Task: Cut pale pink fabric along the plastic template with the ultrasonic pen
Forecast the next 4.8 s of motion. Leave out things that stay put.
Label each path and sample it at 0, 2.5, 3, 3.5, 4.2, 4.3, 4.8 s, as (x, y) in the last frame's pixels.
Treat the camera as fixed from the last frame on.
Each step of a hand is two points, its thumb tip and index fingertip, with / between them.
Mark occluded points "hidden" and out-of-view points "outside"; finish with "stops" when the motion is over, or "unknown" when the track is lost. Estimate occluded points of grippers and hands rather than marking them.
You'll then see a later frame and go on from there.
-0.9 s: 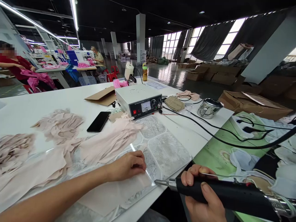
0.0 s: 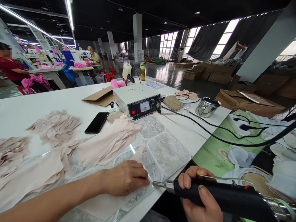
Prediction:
single pale pink fabric piece: (118, 191) (118, 201) (117, 201) (118, 200) (129, 191) stops
left hand: (146, 184)/(151, 186) (143, 184)/(143, 185) (143, 184)/(143, 185) (144, 185)/(144, 185) (141, 182)/(148, 181) (140, 182)/(147, 181) (137, 179)/(146, 177)

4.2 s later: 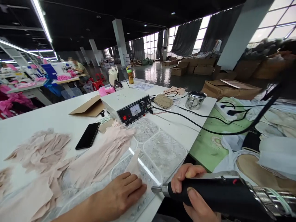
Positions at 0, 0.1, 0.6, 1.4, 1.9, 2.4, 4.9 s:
black ultrasonic cutting pen: (216, 194) (219, 195) (218, 194) (200, 185) (198, 183) (207, 188) hidden
single pale pink fabric piece: (129, 205) (129, 203) (129, 204) (127, 207) (127, 208) (126, 211) (124, 209)
left hand: (141, 192)/(148, 189) (139, 193)/(147, 189) (136, 189)/(145, 184) (136, 190)/(144, 185) (136, 190)/(144, 185) (136, 193)/(148, 189) (133, 189)/(138, 179)
right hand: (190, 182)/(189, 179) (191, 183)/(189, 179) (192, 183)/(190, 180) (176, 174)/(177, 172) (176, 175)/(178, 173) (188, 182)/(186, 178) unknown

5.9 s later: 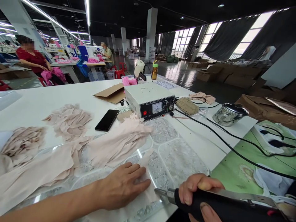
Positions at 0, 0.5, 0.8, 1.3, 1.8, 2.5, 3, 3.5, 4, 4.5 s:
black ultrasonic cutting pen: (223, 208) (220, 207) (218, 198) (217, 198) (215, 195) (203, 186) (214, 196) (241, 213) (213, 195) (214, 196)
single pale pink fabric piece: (132, 201) (132, 203) (132, 202) (132, 204) (132, 204) (134, 202) (134, 202) (136, 212) stops
left hand: (141, 189)/(151, 183) (139, 191)/(151, 184) (139, 192)/(151, 185) (140, 192)/(152, 184) (140, 192)/(151, 185) (140, 193)/(151, 186) (140, 195)/(152, 188) (140, 201)/(154, 194) (141, 204)/(153, 195) (141, 204)/(153, 194)
right hand: (205, 197)/(204, 191) (204, 197)/(203, 191) (196, 184)/(196, 180) (199, 186)/(199, 182) (194, 185)/(195, 185) (188, 177)/(189, 175) (197, 185)/(197, 181) (214, 195)/(213, 190) (199, 187)/(200, 183) (196, 186)/(196, 181)

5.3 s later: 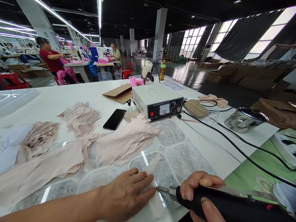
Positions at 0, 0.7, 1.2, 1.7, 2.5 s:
black ultrasonic cutting pen: (227, 205) (222, 199) (218, 196) (238, 203) (228, 186)
single pale pink fabric piece: (142, 208) (142, 208) (141, 207) (138, 213) (137, 206)
right hand: (207, 191)/(205, 187) (201, 185)/(200, 181) (196, 181)/(197, 183) (212, 182)/(214, 177) (196, 166)/(199, 163)

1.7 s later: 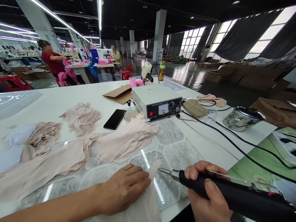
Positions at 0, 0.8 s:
black ultrasonic cutting pen: (229, 194) (220, 179)
left hand: (145, 190)/(153, 184) (150, 195)/(154, 187)
right hand: (206, 176)/(208, 171) (192, 162)/(195, 159)

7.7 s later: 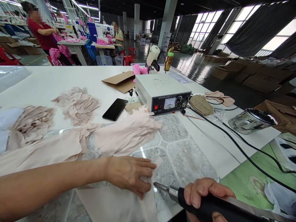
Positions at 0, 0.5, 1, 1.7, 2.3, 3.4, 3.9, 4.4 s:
black ultrasonic cutting pen: hidden hidden (228, 210) (225, 205) (228, 203) hidden hidden (218, 207)

